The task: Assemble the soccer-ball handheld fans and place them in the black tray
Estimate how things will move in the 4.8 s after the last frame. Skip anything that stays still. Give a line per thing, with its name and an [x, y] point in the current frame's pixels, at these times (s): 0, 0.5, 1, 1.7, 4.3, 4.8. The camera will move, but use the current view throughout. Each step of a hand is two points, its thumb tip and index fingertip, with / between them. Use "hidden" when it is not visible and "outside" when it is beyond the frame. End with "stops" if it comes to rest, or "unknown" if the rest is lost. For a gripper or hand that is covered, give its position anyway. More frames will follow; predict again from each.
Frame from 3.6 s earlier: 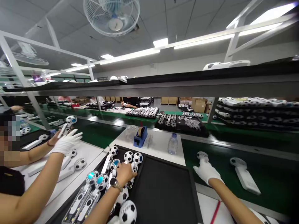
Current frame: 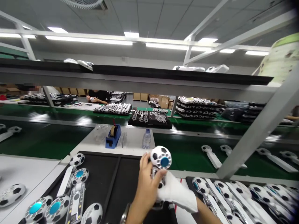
soccer-ball handheld fan: [159, 173] [174, 150] [228, 147] stops
soccer-ball handheld fan: hidden hidden outside [163, 174] [200, 148] [200, 148]
soccer-ball handheld fan: hidden hidden outside [189, 167] [212, 148] [212, 148]
soccer-ball handheld fan: hidden [76, 196] [76, 196] [76, 196] [76, 196] [78, 191]
left hand: [162, 166]/[159, 161] outside/[119, 202] outside [160, 163]/[164, 163] [103, 188]/[93, 191] [101, 181]/[87, 187]
right hand: [149, 188]/[145, 164] [166, 160]/[167, 156] [159, 178]/[156, 169] [180, 159]/[177, 160] [166, 166]/[167, 160] [179, 170]/[175, 166]

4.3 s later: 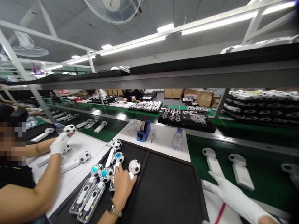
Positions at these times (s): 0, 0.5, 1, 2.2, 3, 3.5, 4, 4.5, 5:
clear plastic water bottle: [177, 140] [177, 140] [177, 140] [177, 140] [177, 140] [179, 139] [192, 144] [173, 136] [173, 136]
soccer-ball handheld fan: [131, 177] [128, 176] [164, 182] [208, 184] [184, 164] [164, 154] [159, 151] [152, 150] [151, 151]
soccer-ball handheld fan: [116, 170] [118, 167] [154, 164] [229, 196] [199, 170] [174, 151] [169, 148] [165, 150] [163, 150]
left hand: [135, 172]/[127, 172] [133, 167]/[123, 167] [165, 172]/[160, 174] [199, 176]/[203, 176] [182, 166]/[192, 162] [163, 152]/[169, 145] [159, 151]/[164, 143] [156, 149]/[163, 145] [156, 149]/[163, 144]
right hand: [203, 176]/[205, 169] [223, 186]/[217, 179] [201, 196]/[191, 186] [212, 177]/[205, 180] [194, 138]/[195, 132] [182, 131]/[183, 131] [200, 137]/[201, 138] [174, 151]/[169, 135] [170, 184]/[166, 171]

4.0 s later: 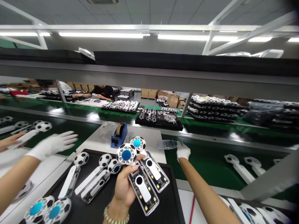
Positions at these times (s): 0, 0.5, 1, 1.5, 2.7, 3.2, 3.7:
clear plastic water bottle: [167, 145] [152, 142] stops
soccer-ball handheld fan: hidden hidden hidden [122, 188] [169, 184] [178, 153] [242, 170]
soccer-ball handheld fan: [149, 165] [145, 170] [145, 170] [152, 170] [257, 172] stops
left hand: [137, 165]/[142, 152] [133, 163]/[141, 157] [133, 163]/[141, 156] [142, 167]/[147, 161] [173, 185]/[172, 173] [159, 174]/[156, 167] [154, 174]/[149, 165]
right hand: [174, 138]/[174, 139] [154, 163]/[147, 142] [151, 212]/[146, 193] [159, 184]/[155, 170] [167, 206]/[158, 192] [176, 153]/[174, 152] unknown

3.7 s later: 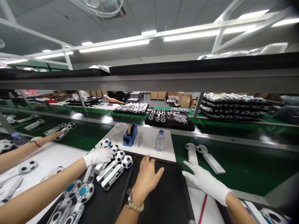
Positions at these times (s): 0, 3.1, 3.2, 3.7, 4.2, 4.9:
soccer-ball handheld fan: hidden [194, 156] [196, 159] [258, 165] stops
soccer-ball handheld fan: hidden [174, 175] [173, 171] [180, 155] [192, 158] [234, 160]
soccer-ball handheld fan: hidden [119, 175] [119, 175] [119, 175] [119, 175] [141, 180]
soccer-ball handheld fan: hidden [113, 168] [113, 168] [113, 168] [113, 168] [146, 163]
left hand: [162, 167]/[157, 160] [181, 186]/[181, 174] [180, 181]/[179, 169] [175, 169]/[169, 156] [163, 169]/[157, 160] [146, 179]/[143, 180]

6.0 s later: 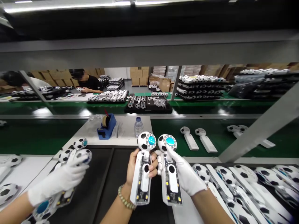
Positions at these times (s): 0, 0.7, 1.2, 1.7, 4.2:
soccer-ball handheld fan: [143, 169] [150, 164] [140, 165] [132, 160] [215, 138]
soccer-ball handheld fan: [170, 169] [170, 166] [162, 161] [163, 136] [237, 139]
left hand: [140, 146]/[151, 156] [146, 149]/[155, 151] [149, 166]/[152, 157] [149, 164]/[144, 149] [163, 175]/[160, 165]
right hand: [166, 145]/[155, 154] [163, 148]/[156, 152] [160, 148]/[158, 148] [152, 141]/[153, 139] [168, 154]/[160, 152]

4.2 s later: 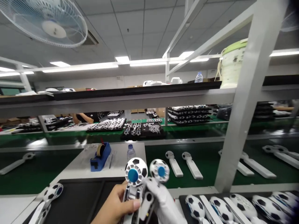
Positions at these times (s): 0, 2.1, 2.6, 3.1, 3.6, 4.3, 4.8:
soccer-ball handheld fan: [134, 190] [122, 186] [109, 196] [120, 195] [135, 188] [127, 187] [127, 184]
soccer-ball handheld fan: [152, 189] [155, 163] [132, 161] stops
left hand: [138, 199]/[139, 192] [133, 192]/[132, 187] unknown
right hand: [148, 180]/[143, 179] [154, 170]/[156, 162] outside/[106, 193] [122, 195]/[125, 176] [126, 191]/[126, 180] [126, 184]/[127, 177] [123, 182]/[124, 177]

